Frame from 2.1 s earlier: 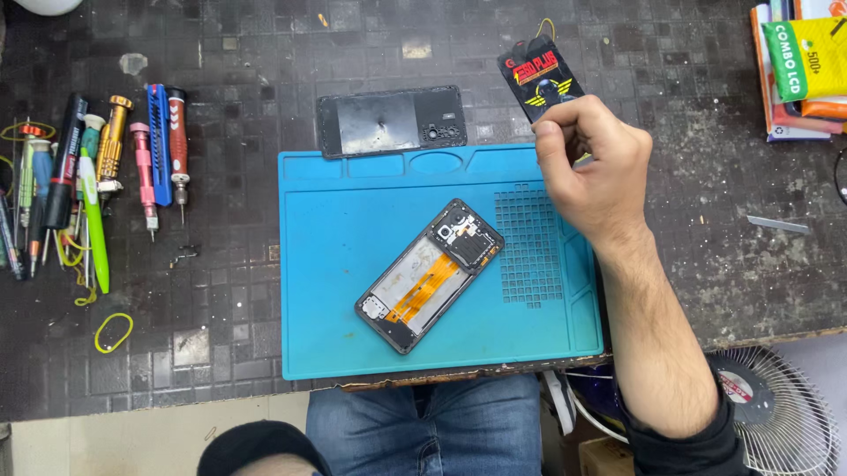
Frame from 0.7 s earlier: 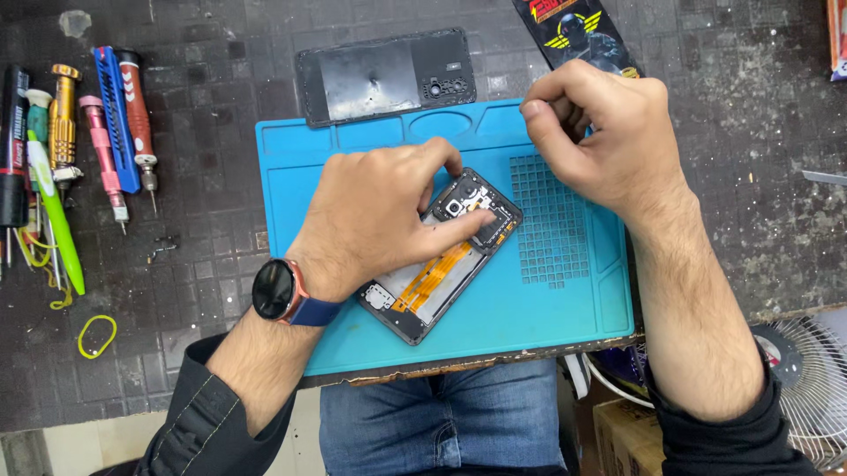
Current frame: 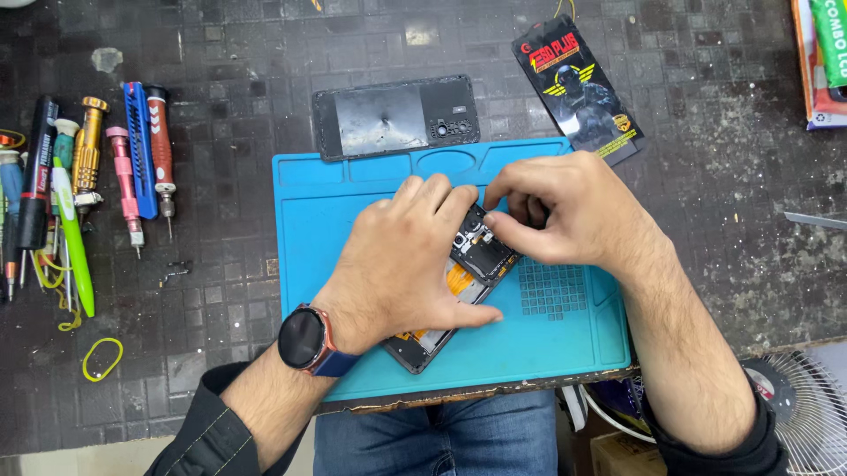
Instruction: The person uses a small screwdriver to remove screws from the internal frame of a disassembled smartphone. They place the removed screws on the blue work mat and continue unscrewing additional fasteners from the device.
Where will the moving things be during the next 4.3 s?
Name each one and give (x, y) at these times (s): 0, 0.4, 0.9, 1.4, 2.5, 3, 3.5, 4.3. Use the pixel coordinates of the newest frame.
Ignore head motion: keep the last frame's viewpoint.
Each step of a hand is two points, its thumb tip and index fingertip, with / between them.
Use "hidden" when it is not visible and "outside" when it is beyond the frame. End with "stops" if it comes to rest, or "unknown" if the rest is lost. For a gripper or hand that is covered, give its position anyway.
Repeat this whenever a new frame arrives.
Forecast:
left hand: (490, 312)/(464, 202) (483, 324)/(476, 223) (456, 225)/(443, 200) (400, 179)/(377, 153) (380, 160)/(381, 148) (379, 160)/(379, 147) (381, 158)/(373, 134) (387, 159)/(371, 135)
right hand: (497, 218)/(498, 204) (512, 172)/(520, 167) (510, 172)/(517, 167) (509, 176)/(515, 171) (511, 166)/(518, 163) stops

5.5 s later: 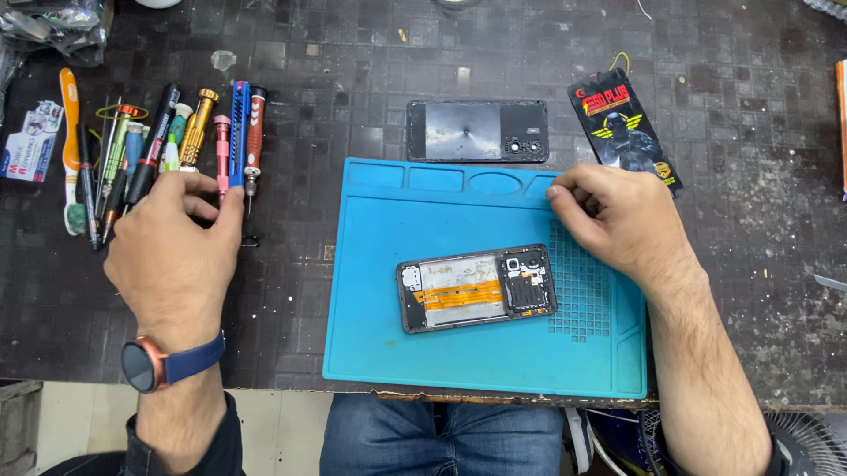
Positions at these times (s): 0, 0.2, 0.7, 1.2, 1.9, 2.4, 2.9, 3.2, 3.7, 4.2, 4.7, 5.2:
disassembled smartphone with orange flex cable: (476, 288) (476, 288) (476, 288) (476, 288) (486, 295) stops
pink precision screwdriver: (222, 164) (204, 173) (176, 154) (574, 190) (588, 200) (565, 218) (560, 233) (566, 240) (562, 250) (555, 249) stops
left hand: (220, 197)/(200, 199) (221, 198)/(195, 207) (195, 186)/(189, 203) (538, 212)/(529, 205) (512, 252)/(504, 246) (508, 263)/(514, 255) (507, 263)/(513, 256) (506, 264)/(512, 254) (506, 264)/(515, 254) (507, 265)/(515, 256) (504, 270)/(510, 263) (502, 265)/(496, 202)
right hand: (553, 192)/(560, 189) (556, 190)/(562, 188) (553, 189)/(562, 187) (576, 185)/(566, 183) (584, 202)/(619, 145) (556, 224)/(577, 170) (547, 247)/(565, 202) (545, 262)/(576, 210) (552, 266)/(561, 234) (561, 260)/(555, 232) (567, 260)/(570, 238) (563, 266)/(564, 248)

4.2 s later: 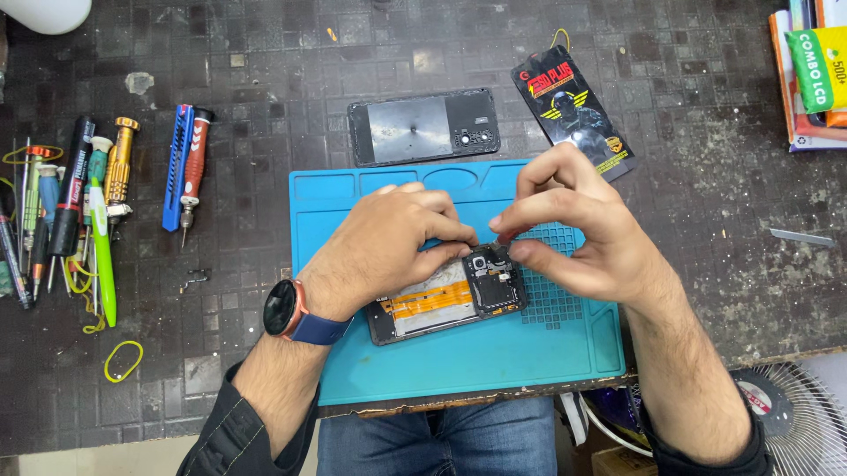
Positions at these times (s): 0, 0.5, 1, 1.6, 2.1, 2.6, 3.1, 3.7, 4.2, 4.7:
left hand: (464, 257)/(472, 246) (462, 263)/(468, 255) (459, 258)/(444, 195) (440, 215)/(424, 153) (444, 206)/(428, 142) (365, 123)/(346, 105) (337, 118)/(333, 111) (359, 123)/(355, 113) (372, 132)/(367, 120) (421, 156)/(411, 159)
right hand: (514, 247)/(503, 221) (519, 247)/(518, 225) (517, 253)/(513, 237) (507, 253)/(499, 227) (512, 249)/(502, 218) (505, 241)/(506, 219) (536, 237)/(510, 229) (514, 248)/(495, 232) (511, 246)/(511, 207) (502, 252)/(498, 217)

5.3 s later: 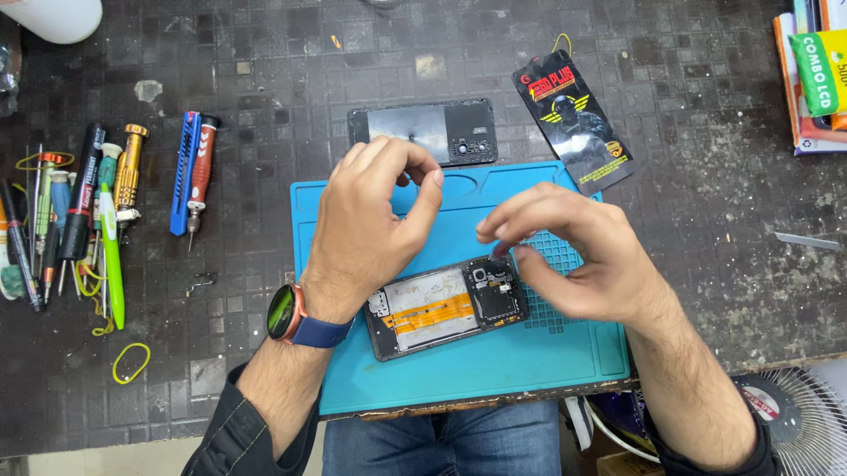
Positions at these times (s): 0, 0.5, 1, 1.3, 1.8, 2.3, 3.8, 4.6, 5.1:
pink precision screwdriver: (506, 243) (529, 226) (525, 232) (524, 232) (523, 243) (506, 245) (519, 261) (527, 257) (539, 266)
left hand: (437, 179)/(426, 177) (486, 273)/(482, 248) (455, 244)/(434, 229) (452, 243)/(433, 229) (466, 253)/(450, 235) (472, 280)/(470, 263) (470, 282)/(467, 276) stops
right hand: (513, 255)/(507, 236) (537, 229)/(560, 183) (533, 234)/(508, 200) (533, 234)/(512, 206) (526, 267)/(519, 240) (528, 281)/(504, 259) (531, 271)/(515, 251) (531, 291)/(518, 281) (558, 287)/(535, 287)

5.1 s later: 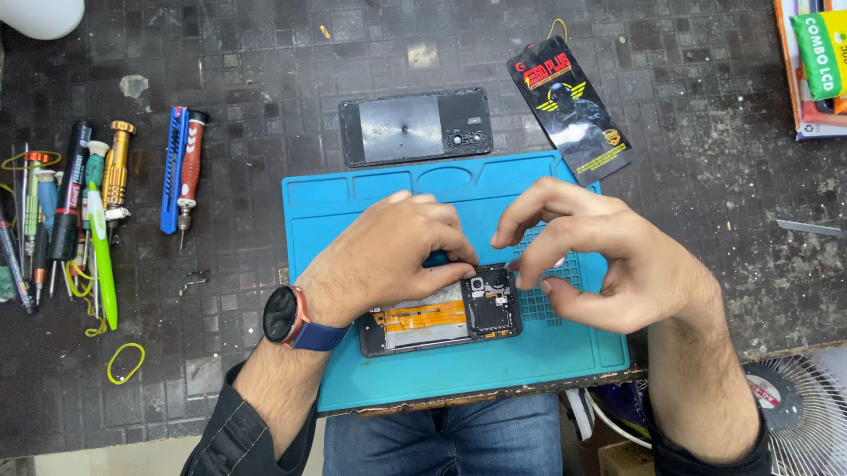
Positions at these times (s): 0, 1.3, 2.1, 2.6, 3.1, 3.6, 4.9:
pink precision screwdriver: (536, 262) (526, 242) (532, 246) (532, 248) (531, 252) (533, 266) (530, 253)
left hand: (467, 277)/(464, 270) (466, 277)/(479, 256) (477, 278)/(485, 266) (473, 280)/(483, 267) (470, 280)/(484, 267) (479, 301)/(482, 268) (471, 314)/(483, 268)
right hand: (556, 283)/(532, 283) (533, 258)/(515, 205) (541, 260)/(508, 223) (541, 262)/(517, 239) (538, 266)/(519, 244) (534, 288)/(514, 264) (542, 275)/(518, 272)

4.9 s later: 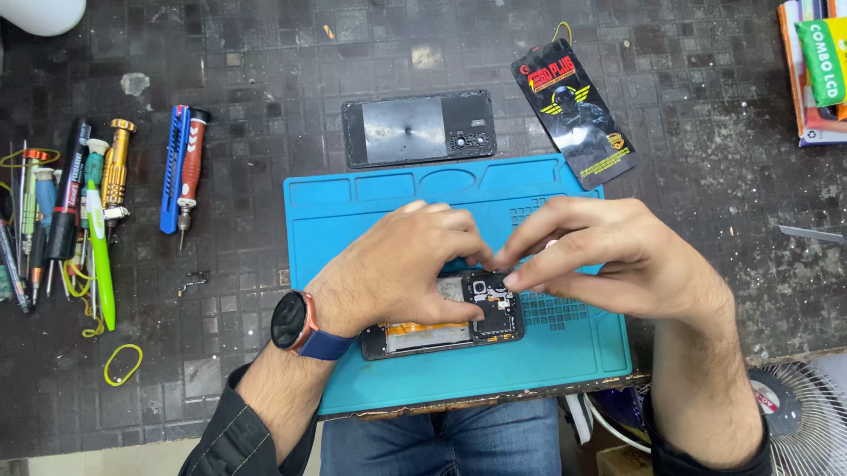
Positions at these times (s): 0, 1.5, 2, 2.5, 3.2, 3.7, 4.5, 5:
pink precision screwdriver: (532, 257) (549, 252) (545, 260) (530, 272) (537, 258) (535, 250) (521, 258) (527, 265)
right hand: (544, 279)/(520, 275) (566, 253)/(569, 236) (565, 265)/(556, 265) (545, 288)/(528, 273) (555, 267)/(538, 255) (546, 264)/(525, 228) (532, 267)/(507, 228) (530, 283)/(524, 253)

